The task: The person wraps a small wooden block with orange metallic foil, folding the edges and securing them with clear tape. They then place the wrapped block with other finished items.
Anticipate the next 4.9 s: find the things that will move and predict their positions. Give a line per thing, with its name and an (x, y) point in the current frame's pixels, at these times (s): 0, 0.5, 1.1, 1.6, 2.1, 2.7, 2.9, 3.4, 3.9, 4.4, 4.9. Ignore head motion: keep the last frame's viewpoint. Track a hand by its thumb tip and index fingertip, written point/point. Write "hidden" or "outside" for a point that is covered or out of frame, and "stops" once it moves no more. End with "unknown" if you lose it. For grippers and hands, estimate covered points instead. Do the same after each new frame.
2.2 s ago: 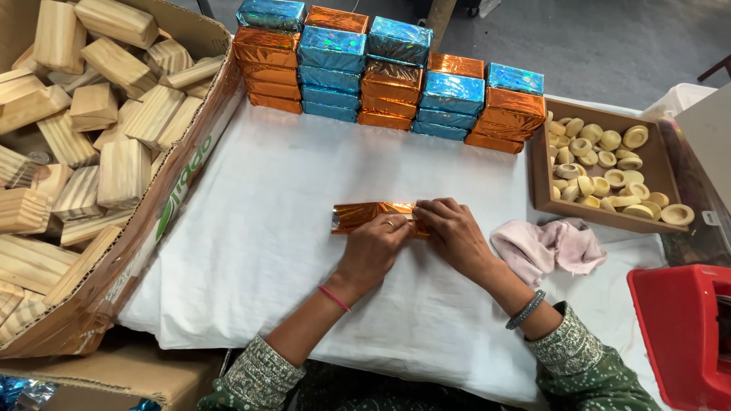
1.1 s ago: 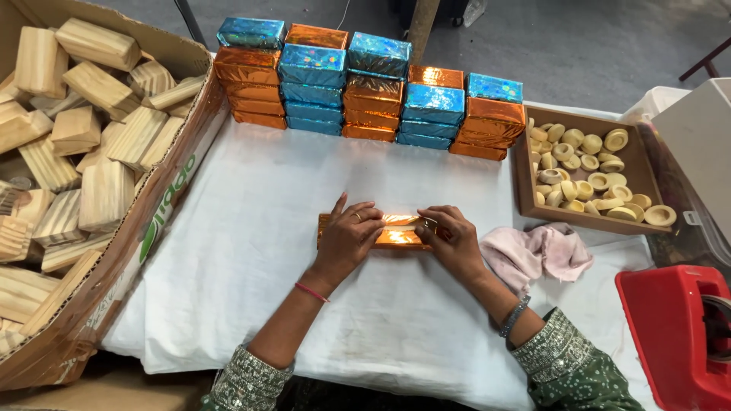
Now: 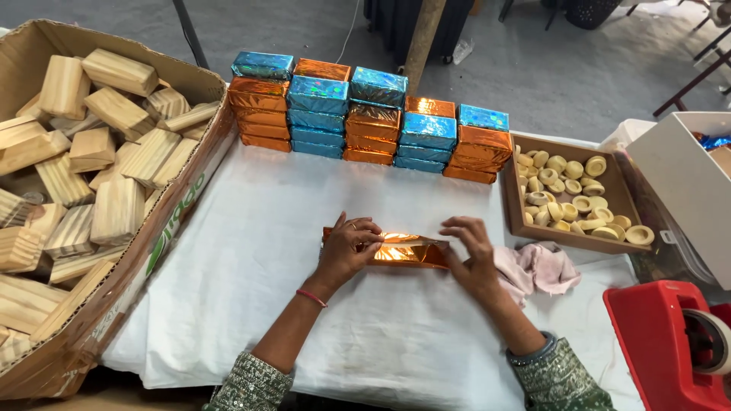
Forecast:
right hand: (445, 243)/(442, 235) (418, 249)/(417, 242) (424, 246)/(422, 241) (423, 247)/(414, 233) (428, 250)/(414, 242) (424, 245)/(419, 241) (430, 246)/(425, 242) (424, 253)/(428, 236) (429, 246)/(434, 247) (481, 254)/(483, 244) outside

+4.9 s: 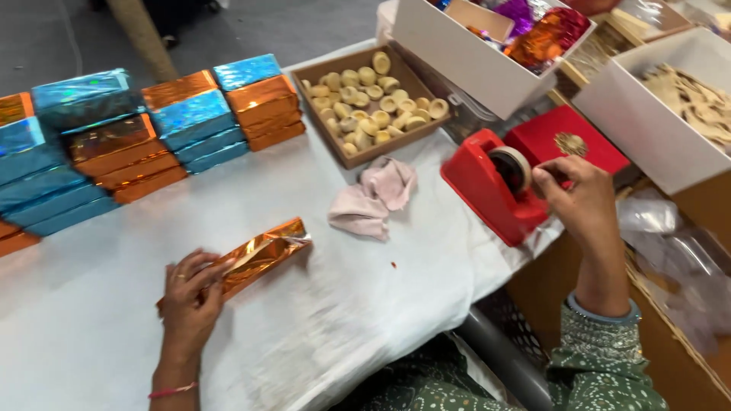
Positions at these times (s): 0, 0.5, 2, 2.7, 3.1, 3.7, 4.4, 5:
wooden block in orange metallic foil: (236, 268) (235, 265) (236, 267) (224, 264) (220, 265) (222, 265) (218, 273) (217, 272)
small piece of clear tape: hidden hidden (547, 223) (352, 241) (231, 255) (234, 249) (212, 261) (211, 260)
right hand: (534, 173)/(539, 167) (547, 198)/(549, 195) (558, 223)/(556, 223) (362, 243)/(363, 242) (232, 256)/(247, 253) (234, 239)/(244, 241) (226, 257)/(228, 255) (220, 255)/(223, 250)

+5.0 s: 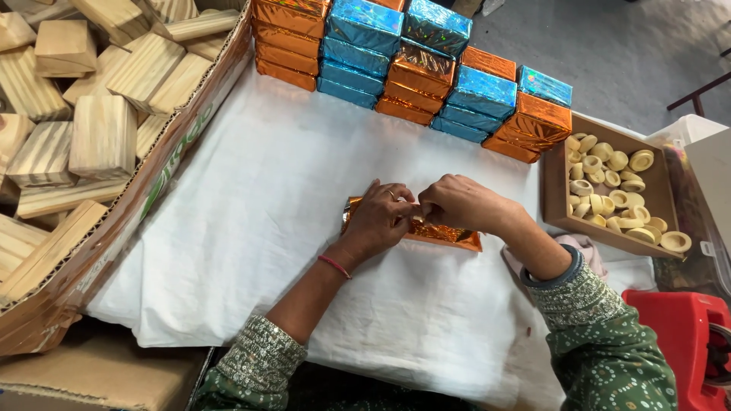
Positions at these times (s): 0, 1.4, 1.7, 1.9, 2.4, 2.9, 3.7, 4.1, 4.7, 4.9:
wooden block in orange metallic foil: (411, 224) (411, 222) (410, 222) (410, 222) (413, 221) (416, 220) (427, 225) (419, 227) (416, 228) (413, 228)
small piece of clear tape: (417, 212) (427, 213) (425, 213) (424, 213) (432, 217) (433, 218) hidden hidden hidden hidden
left hand: (408, 220)/(417, 218) (413, 220)/(421, 217) (413, 220)/(421, 218) (414, 219)/(420, 217) (414, 220)/(419, 216) (412, 218)/(415, 215) (409, 210)/(404, 196) (460, 232)/(462, 216) stops
right hand: (428, 216)/(430, 213) (441, 216)/(438, 212) (436, 215)/(437, 212) (431, 213)/(439, 212) (446, 196)/(464, 190) (450, 225)/(448, 210) (482, 223)/(482, 209) (463, 239)/(468, 229) stops

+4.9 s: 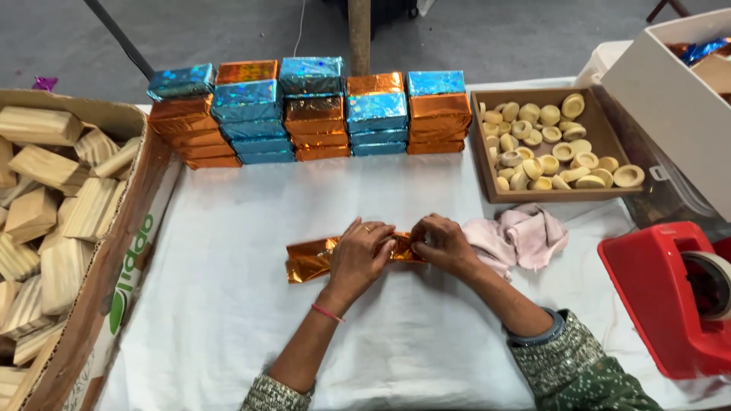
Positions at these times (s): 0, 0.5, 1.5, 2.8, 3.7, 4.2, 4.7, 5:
left hand: (394, 239)/(394, 226) (402, 250)/(397, 239) (400, 253)/(396, 237) (400, 252)/(396, 236) (399, 252)/(394, 237) (404, 256)/(389, 223) (390, 245)/(391, 222) (391, 246)/(394, 236)
right hand: (416, 243)/(413, 236) (413, 251)/(412, 247) (412, 242)/(413, 228) (406, 246)/(407, 235) (401, 251)/(415, 241) (403, 236)/(408, 228) (408, 240)/(398, 234) (407, 240)/(402, 231)

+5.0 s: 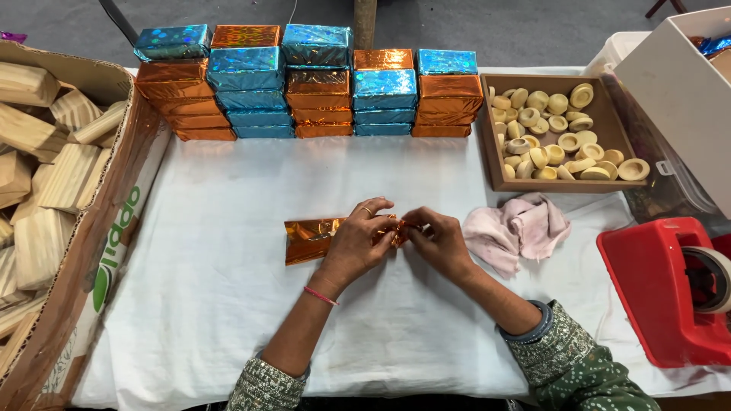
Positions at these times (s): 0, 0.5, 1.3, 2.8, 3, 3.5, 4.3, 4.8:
left hand: (394, 235)/(396, 225) (394, 236)/(401, 226) (395, 235)/(393, 233) (395, 236)/(397, 226) (394, 235)/(394, 225) (397, 237)/(400, 227) (398, 236)/(399, 222) (396, 237)/(400, 188)
right hand: (408, 229)/(404, 220) (409, 219)/(411, 208) (410, 217)/(412, 209) (410, 231)/(405, 215) (412, 232)/(403, 224) (413, 230)/(408, 217) (406, 223)/(408, 200) (416, 220)/(414, 199)

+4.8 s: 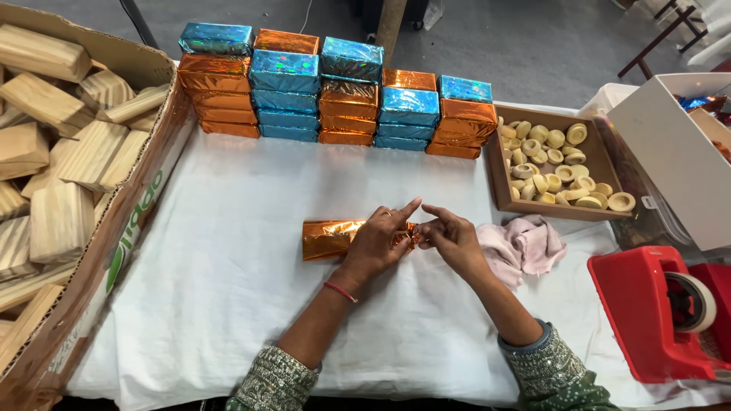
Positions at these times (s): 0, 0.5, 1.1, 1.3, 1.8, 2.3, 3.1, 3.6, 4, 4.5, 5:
wooden block in orange metallic foil: (361, 239) (361, 241) (360, 238) (359, 238) (360, 240) (360, 236) (375, 224) (379, 228) (379, 226) (377, 233) (379, 233)
left hand: (408, 239)/(419, 192) (417, 232)/(414, 196) (400, 232)/(415, 212) (399, 231)/(413, 204) (393, 228)/(410, 196) (408, 235)/(397, 207) (414, 230)/(412, 197) (421, 232)/(417, 201) (422, 230)/(422, 216) (423, 233)/(419, 220) (421, 236)/(413, 226)
right hand: (425, 226)/(423, 206) (418, 230)/(420, 209) (433, 222)/(428, 208) (422, 231)/(418, 223) (413, 240)/(401, 222) (408, 237)/(401, 220) (416, 249)/(420, 198) (429, 233)/(422, 218) (426, 234)/(421, 217) (423, 234)/(419, 218) (559, 263)/(557, 245)

